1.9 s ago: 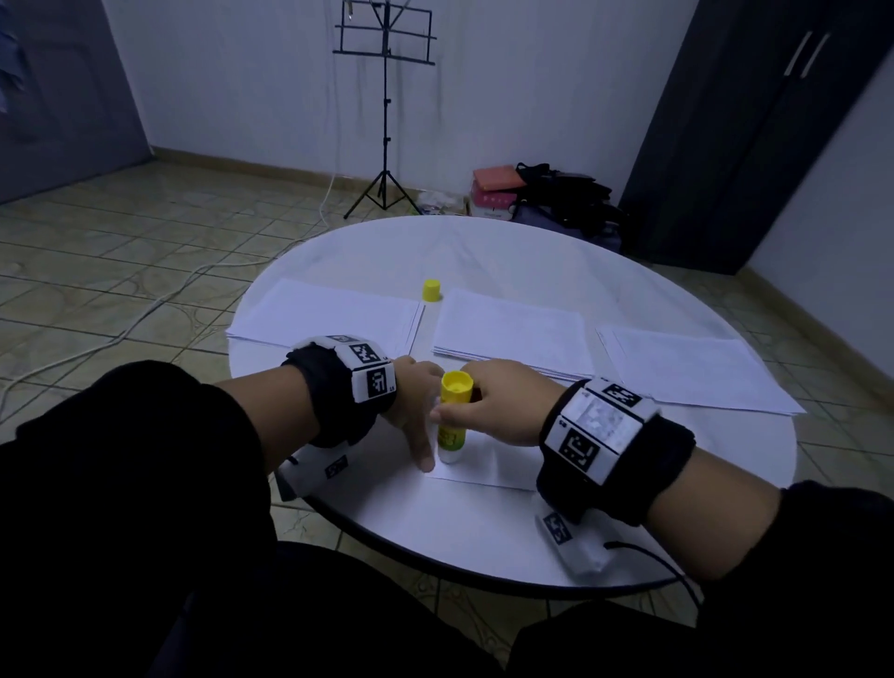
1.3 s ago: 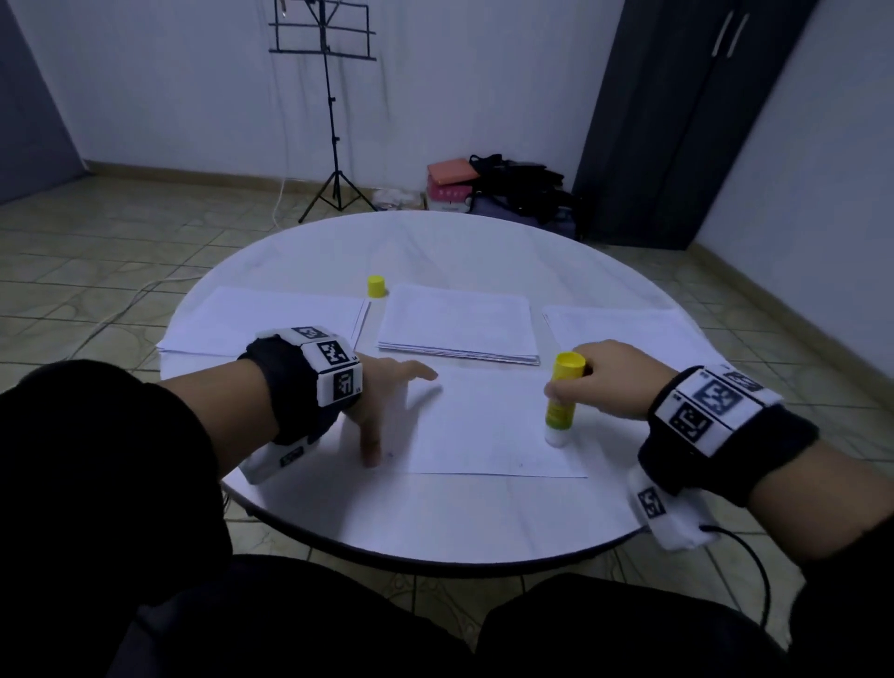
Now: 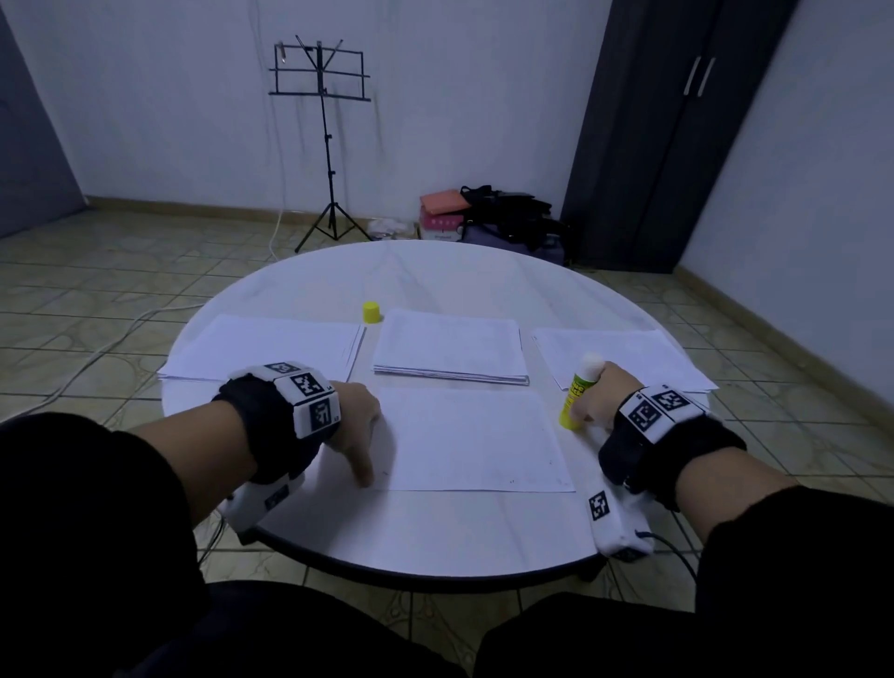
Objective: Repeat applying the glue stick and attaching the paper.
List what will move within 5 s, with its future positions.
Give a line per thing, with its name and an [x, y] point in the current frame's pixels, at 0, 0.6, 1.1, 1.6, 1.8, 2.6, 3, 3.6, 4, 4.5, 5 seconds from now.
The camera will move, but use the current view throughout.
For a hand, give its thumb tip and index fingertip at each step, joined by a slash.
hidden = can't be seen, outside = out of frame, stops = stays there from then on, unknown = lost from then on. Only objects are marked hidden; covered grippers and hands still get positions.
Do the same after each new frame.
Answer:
white paper sheet: [268, 347] [268, 347] [268, 347] [268, 347] [268, 347] [260, 341] [252, 332] [246, 324] stops
left hand: [370, 484]/[360, 444] [342, 414]/[344, 365] [236, 369]/[229, 367] [234, 385]/[222, 364] [238, 386]/[222, 365] [239, 386]/[227, 368] [235, 377]/[228, 363] [231, 331]/[198, 318] [202, 346]/[171, 364] [189, 332]/[185, 339] [193, 353]/[188, 350]
right hand: [569, 423]/[585, 394] [451, 405]/[480, 408] [309, 362]/[345, 351] [309, 369]/[342, 345] [308, 371]/[344, 347] [307, 365]/[325, 357] [297, 341]/[306, 341] [294, 343]/[301, 329] [309, 338]/[314, 335] [313, 334]/[322, 340] [321, 348]/[325, 346]

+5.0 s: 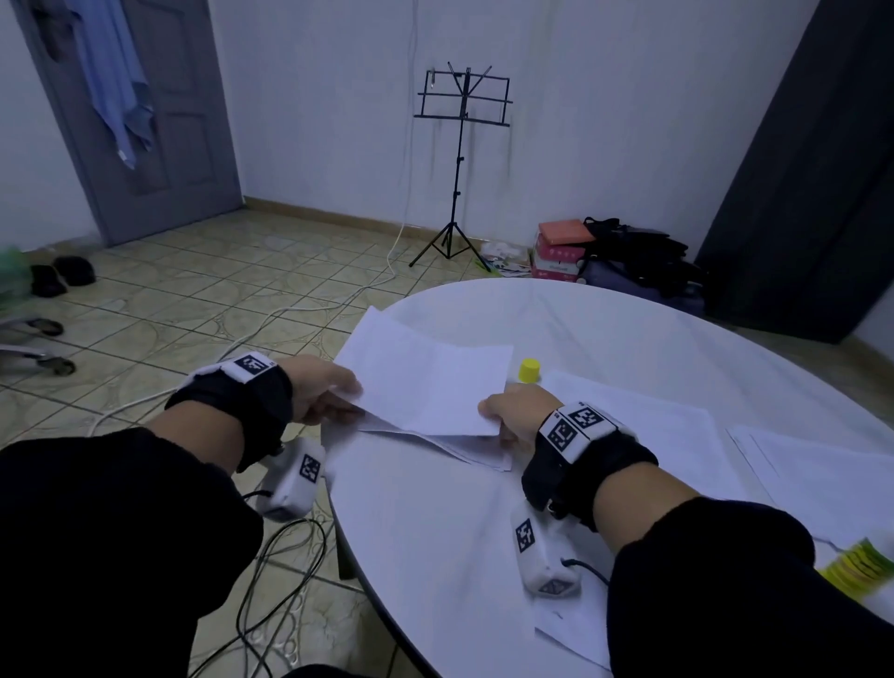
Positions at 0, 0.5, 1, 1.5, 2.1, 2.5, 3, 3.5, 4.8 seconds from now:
white paper sheet: [425, 379] [430, 360] [482, 350] [533, 376] [560, 379] [658, 485] [705, 610] [678, 547] [661, 571]
left hand: [353, 396]/[349, 392] [357, 358]/[354, 371] [418, 372]/[412, 370] [522, 450]/[531, 455] [551, 467]/[561, 497] [544, 492]/[546, 494] [598, 575]/[557, 561] [533, 535]/[514, 535] [536, 591]/[506, 560]
right hand: [484, 414]/[492, 414] [493, 383]/[498, 391] [559, 346]/[554, 356] [566, 381]/[561, 393] [606, 384]/[599, 386] [744, 488]/[751, 503] [814, 628]/[802, 631] [756, 605]/[808, 647] [748, 631]/[798, 649]

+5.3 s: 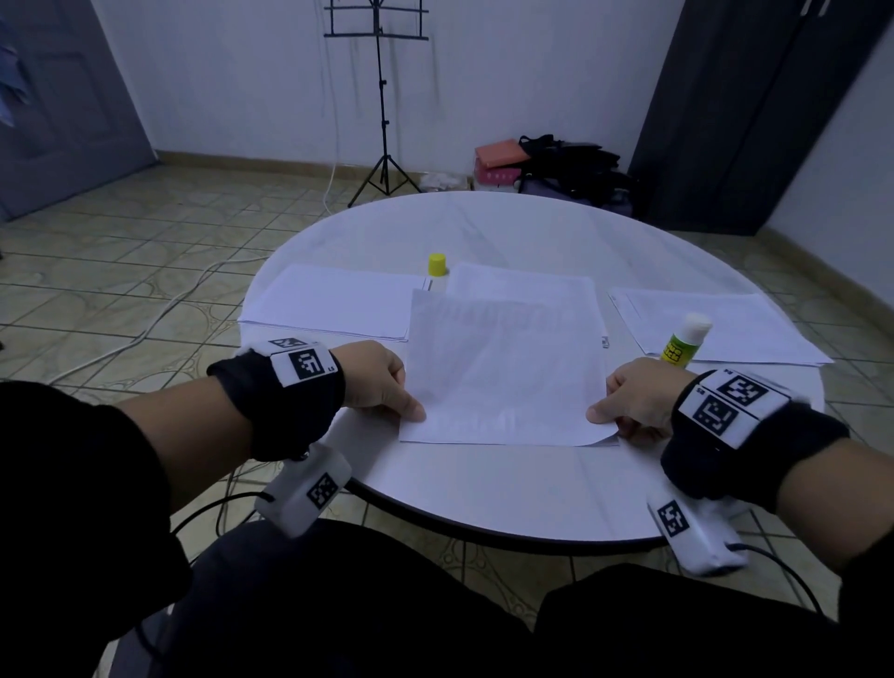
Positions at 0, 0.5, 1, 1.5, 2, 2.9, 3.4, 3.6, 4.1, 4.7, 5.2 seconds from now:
white paper sheet: hidden hidden hidden hidden hidden hidden hidden hidden hidden [498, 413] [511, 327]
white paper sheet: [506, 372] [508, 376] [507, 376] [512, 401] [522, 408] [522, 408] [522, 408] [522, 408] [522, 408] [505, 410] [516, 318]
left hand: [423, 417]/[393, 395] [419, 423]/[397, 401] [420, 423]/[398, 401] [413, 415]/[414, 357] [538, 455]/[525, 374] [416, 457]/[432, 348] [406, 455]/[428, 345] [424, 430]/[429, 320] [427, 422]/[429, 375] [416, 396]/[436, 339] [439, 315]/[450, 270]
right hand: [593, 420]/[617, 417] [594, 420]/[612, 414] [591, 417]/[601, 396] [597, 445]/[589, 401] [605, 445]/[587, 384] [580, 469]/[553, 377] [607, 479]/[569, 367] [608, 483]/[561, 357] [611, 477]/[585, 395] [604, 476]/[581, 405] [556, 352]/[578, 339]

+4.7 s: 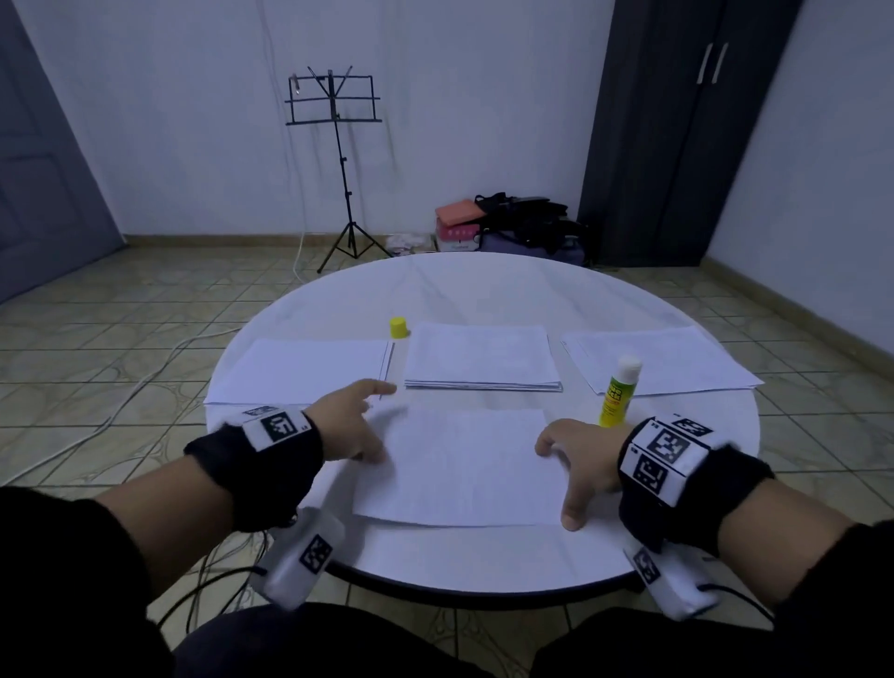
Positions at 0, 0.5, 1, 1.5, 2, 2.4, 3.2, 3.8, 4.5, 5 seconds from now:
yellow glue stick: [619, 393] [619, 393] [619, 393] [619, 393] [619, 393] [619, 393] [619, 393] [619, 393] [622, 393] [582, 355]
white paper sheet: [461, 468] [467, 383] [479, 362] hidden hidden hidden hidden hidden hidden hidden
white paper sheet: [461, 467] [466, 378] [479, 358] [476, 351] stops
white paper sheet: [661, 359] [661, 359] [661, 359] [661, 359] [661, 359] [661, 359] [661, 359] [649, 345] [535, 372] [508, 457]
left hand: [381, 461]/[398, 402] [399, 379]/[406, 334] [443, 404]/[415, 326] [426, 391]/[411, 374] [495, 412]/[477, 373] [560, 360]/[549, 336] [599, 354]/[590, 319] [602, 359]/[609, 351] [475, 376]/[477, 352] [418, 479]/[432, 437]
right hand: [566, 520]/[541, 451] [510, 402]/[531, 387] [508, 412]/[542, 348] [512, 394]/[540, 371] [566, 481]/[590, 462] [670, 394]/[644, 380] [634, 405]/[626, 392] [639, 400]/[658, 384] [610, 406]/[602, 400] [578, 374]/[596, 358]

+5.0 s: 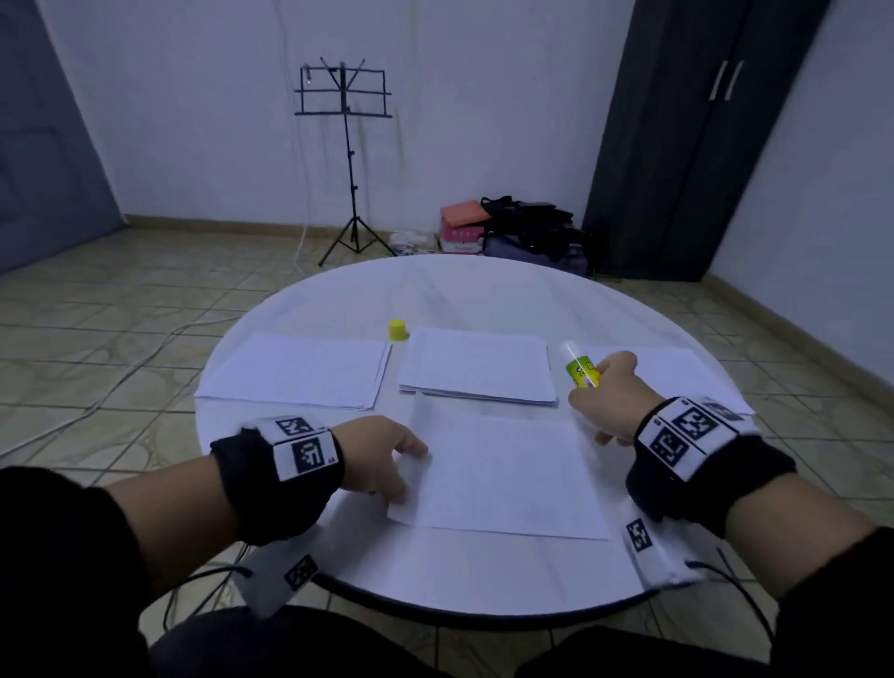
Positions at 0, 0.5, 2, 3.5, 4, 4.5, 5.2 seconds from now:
yellow glue stick: [583, 372] [425, 383] [387, 458] [616, 396] [633, 407] stops
white paper sheet: [500, 471] [477, 473] stops
left hand: [407, 490]/[425, 446] [400, 516]/[409, 467] [379, 516]/[393, 455] [385, 509]/[436, 433] [416, 492]/[447, 435] [410, 471]/[436, 429] [264, 371]/[249, 351]
right hand: [576, 391]/[595, 375] [409, 375]/[441, 388] [373, 443]/[405, 446] [620, 415]/[615, 397] [628, 425]/[633, 409] [607, 463]/[626, 469] [364, 372]/[389, 374]

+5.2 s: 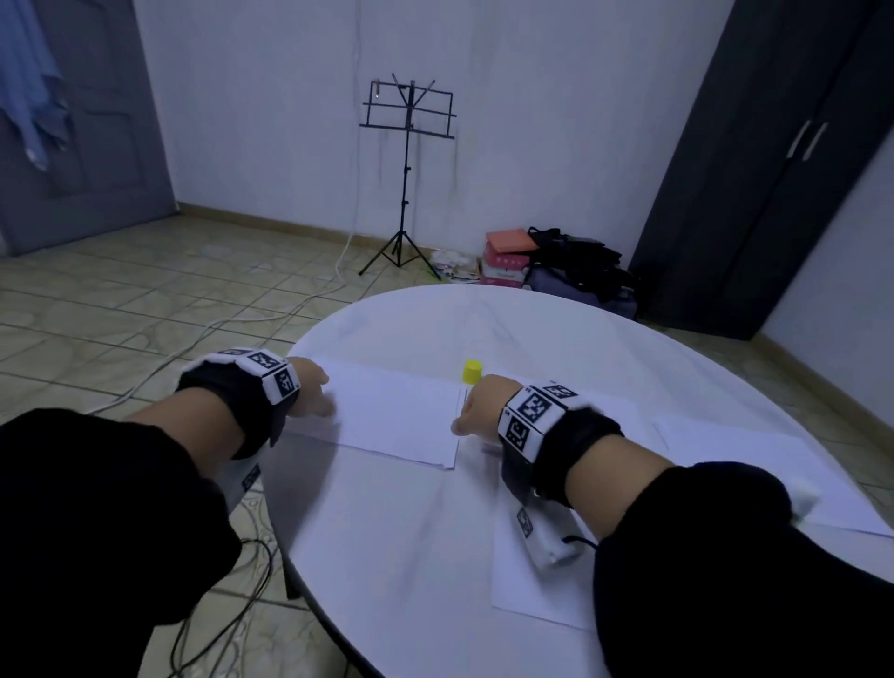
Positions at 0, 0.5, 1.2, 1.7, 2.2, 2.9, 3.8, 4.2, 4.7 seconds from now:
white paper sheet: [384, 412] [384, 412] [371, 402] [375, 407] [372, 405] [361, 389] [368, 365] [356, 367] [488, 404]
left hand: [333, 403]/[317, 377] [324, 434]/[295, 409] unknown
right hand: [448, 423]/[476, 429] [404, 435]/[456, 423] [415, 432]/[432, 411] [430, 401]/[440, 400] [429, 397]/[437, 397] [415, 414]/[428, 418] [430, 411]/[435, 417] [426, 413]/[423, 418] [568, 464]/[597, 466]

